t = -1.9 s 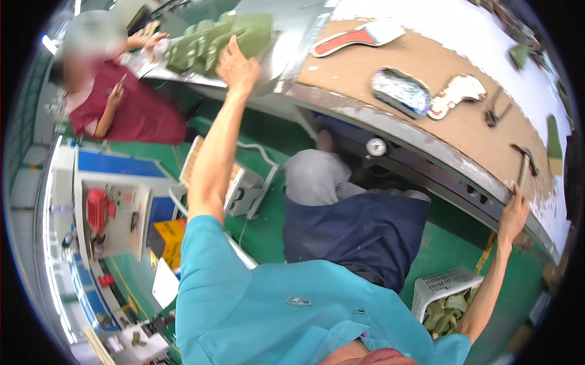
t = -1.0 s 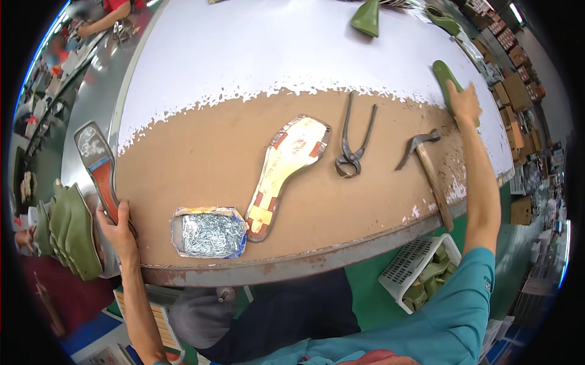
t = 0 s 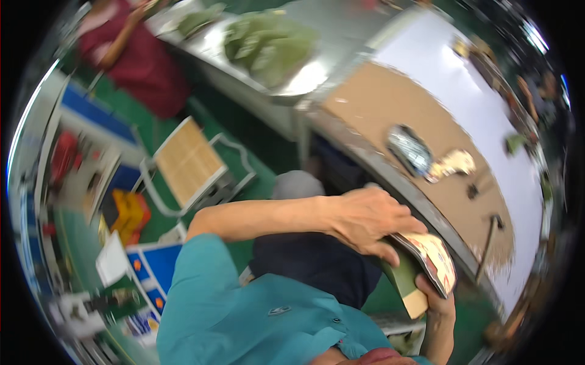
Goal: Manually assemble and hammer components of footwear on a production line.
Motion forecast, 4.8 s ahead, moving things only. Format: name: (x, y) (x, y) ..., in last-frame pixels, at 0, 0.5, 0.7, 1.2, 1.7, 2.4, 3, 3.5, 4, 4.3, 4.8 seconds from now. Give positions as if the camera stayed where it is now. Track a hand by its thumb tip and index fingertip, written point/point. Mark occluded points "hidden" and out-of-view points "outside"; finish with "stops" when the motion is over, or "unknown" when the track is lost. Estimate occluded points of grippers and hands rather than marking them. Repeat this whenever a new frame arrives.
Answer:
green shoe last: (407, 278) (364, 217) (376, 218) (363, 179) (362, 177) (356, 176) (368, 184) (342, 169) (348, 175) (351, 178) (355, 183)
cream and red insole: (430, 260) (394, 164) (384, 161) (359, 152) (348, 146) (345, 148) (347, 146) (343, 154) (349, 157) stops
wooden-handled hammer: (487, 245) (487, 245) (487, 245) (487, 245) (487, 245) (487, 245) (487, 245) (487, 245) (489, 235) (488, 234) (430, 208)
left hand: (388, 268)/(424, 226) (355, 201)/(384, 214) (368, 195)/(388, 205) (335, 132)/(325, 110) (376, 133)/(384, 121) (398, 143)/(400, 140) (411, 153)/(407, 146) (391, 171)/(392, 164) (385, 180)/(385, 175) (386, 186)/(385, 181) (386, 189)/(386, 178)
right hand: (410, 282)/(427, 246) (394, 263)/(385, 234) (368, 274)/(375, 240) (385, 197)/(404, 179) (375, 191)/(390, 171) (370, 195)/(387, 176) (371, 194)/(387, 176) (439, 213)/(456, 201) (483, 251)/(489, 240) (471, 252)/(482, 241) (422, 252)/(434, 230)

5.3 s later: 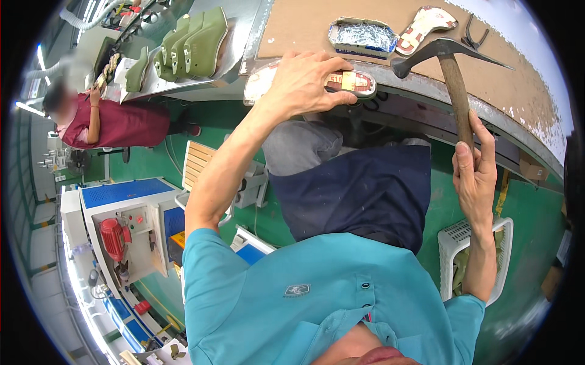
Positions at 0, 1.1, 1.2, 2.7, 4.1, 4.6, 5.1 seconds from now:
wooden-handled hammer: (457, 91) (408, 84) (415, 80) (522, 112) (522, 112) (522, 112) hidden
black metal pincers: (474, 34) (474, 34) (474, 34) (477, 41) (390, 51) (446, 55) (483, 62)
left hand: (351, 101)/(346, 68) (356, 102)/(344, 72) (356, 102)/(345, 72) (357, 99)/(348, 69) (360, 101)/(350, 70) (348, 99)/(340, 69) (342, 113)/(331, 72)
right hand: (459, 146)/(464, 115) (426, 134)/(427, 102) (434, 132)/(437, 100) (480, 34)/(478, 40) (406, 25)/(407, 15) (477, 49)/(493, 42) unknown

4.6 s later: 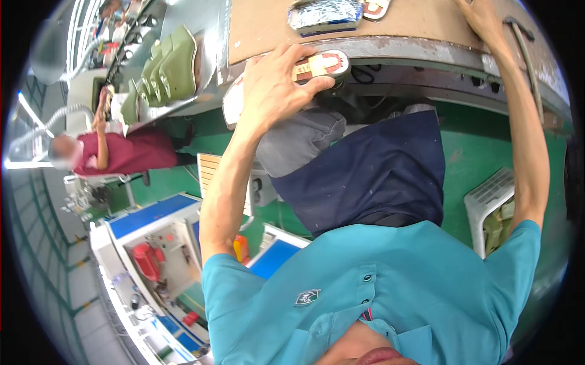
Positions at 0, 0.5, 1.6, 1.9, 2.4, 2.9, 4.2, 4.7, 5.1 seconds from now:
green shoe last: (315, 89) (317, 87) (331, 84) (331, 83) (334, 79) (334, 78) (237, 26) (199, 42) (199, 46)
wooden-handled hammer: (528, 66) hidden (430, 84) (425, 67) (446, 54) (325, 63) (530, 51) (521, 43) (534, 75)
black metal pincers: (417, 7) (462, 5) stops
left hand: (325, 84)/(309, 54) (325, 100)/(302, 60) (317, 92)/(303, 69) (318, 94)/(303, 71) (321, 91)/(302, 70) (329, 92)/(304, 72) (243, 14)/(216, 17) (191, 46)/(175, 37) (265, 60)/(260, 44)

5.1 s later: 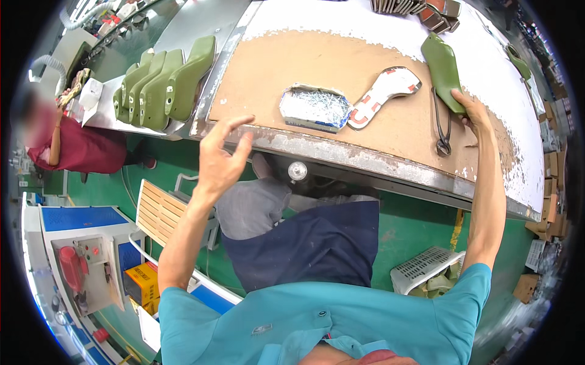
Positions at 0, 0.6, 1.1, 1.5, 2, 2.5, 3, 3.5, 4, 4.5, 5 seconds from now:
green shoe last: (443, 71) (431, 121) (278, 213) (246, 224) (275, 208) (255, 168) (262, 175) (260, 164) (260, 164) (255, 182) (260, 180)
cream and red insole: (384, 93) (384, 93) (387, 86) (394, 65) (338, 155) (256, 132) (252, 146) (266, 155) (266, 155) (261, 151) (261, 153)
wooden-handled hammer: (471, 130) (471, 130) (471, 130) (471, 130) (471, 130) (471, 130) (471, 130) (471, 130) (487, 162) (442, 170) (421, 171)
left hand: (250, 133)/(251, 116) (374, 166)/(383, 74) (283, 250)/(287, 210) (260, 237)/(279, 204) (294, 219)/(294, 179) (200, 130)/(194, 110) (316, 98)/(315, 86) (316, 97)/(314, 95) (317, 120)/(319, 110) (304, 160)/(303, 154) (311, 167)/(310, 160)
right hand: (452, 95)/(456, 106) (484, 114)/(474, 103) (380, 86)/(389, 106) (402, 85)/(400, 76) (301, 244)/(322, 173) (297, 165)/(292, 130) (294, 173)/(286, 142) (375, 134)/(377, 132) (487, 179)/(491, 164) (434, 212)/(446, 187) (402, 232)/(421, 200)

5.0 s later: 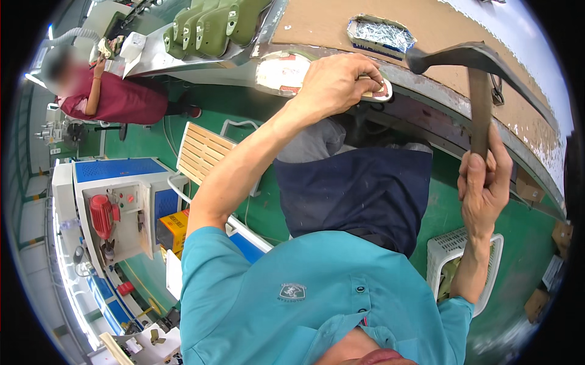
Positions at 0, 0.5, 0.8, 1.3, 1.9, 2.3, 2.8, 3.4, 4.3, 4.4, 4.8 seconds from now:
green shoe last: (327, 93) (332, 93) (335, 93) hidden hidden hidden hidden hidden (370, 84) (369, 91) (314, 27)
cream and red insole: (322, 78) (321, 78) (320, 74) (320, 76) (323, 76) (323, 74) (321, 78) (316, 79) (308, 78) (315, 83) outside
wooden-handled hammer: (480, 105) (473, 98) (511, 125) (555, 118) (433, 94) (421, 97) (438, 94) (405, 91) (489, 113) (457, 115) (497, 75)
left hand: (377, 86)/(375, 81) (362, 98)/(363, 70) (355, 96)/(357, 66) (358, 97)/(357, 67) (361, 99)/(359, 70) (361, 97)/(358, 68) (360, 96)/(355, 66) (359, 96)/(354, 45) (354, 96)/(347, 59) (353, 99)/(343, 62) (325, 26)/outside
right hand: (469, 156)/(485, 123) (464, 147)/(476, 116) (490, 165)/(509, 137) (526, 156)/(553, 130) (449, 140)/(458, 109) (439, 133)/(453, 105) (438, 127)/(448, 98) (412, 129)/(418, 96) (459, 142)/(460, 118) (436, 144)/(429, 121) (492, 101)/(495, 83)

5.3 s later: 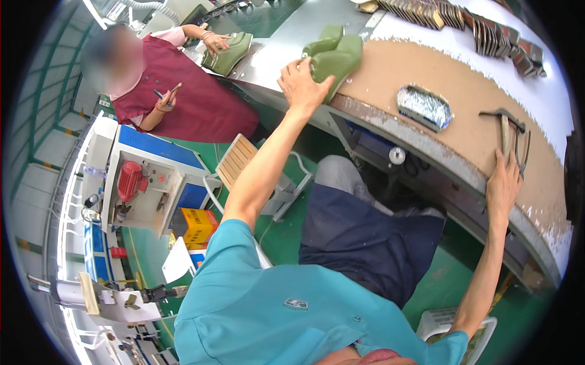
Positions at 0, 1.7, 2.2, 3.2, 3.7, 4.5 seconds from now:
green shoe last: (336, 64) (261, 38) (261, 38) (261, 38) (261, 38) hidden
wooden-handled hammer: (505, 139) (497, 160) (411, 108) (338, 112) (338, 112) hidden
black metal pincers: (521, 153) (511, 168) (431, 112) (346, 119) (346, 119) hidden
small tray of nails: (424, 107) (419, 102) (334, 62) (328, 55) (328, 55) hidden
stack of brown and red insoles: (505, 44) (505, 44) (505, 44) (495, 42) (487, 49) (516, 58)
wooden slatted chair with white frame: hidden (410, 215) hidden hidden hidden (345, 309)
left hand: (334, 81)/(305, 60) (409, 129)/(422, 99) (335, 80)/(331, 57) (482, 21)/(456, 27) (484, 51)/(487, 50) (522, 233)/(537, 239)
right hand: (503, 170)/(502, 150) (488, 170)/(507, 168) (403, 109)/(422, 93) (518, 60)/(524, 77) (461, 95)/(449, 110) (327, 314)/(328, 318)

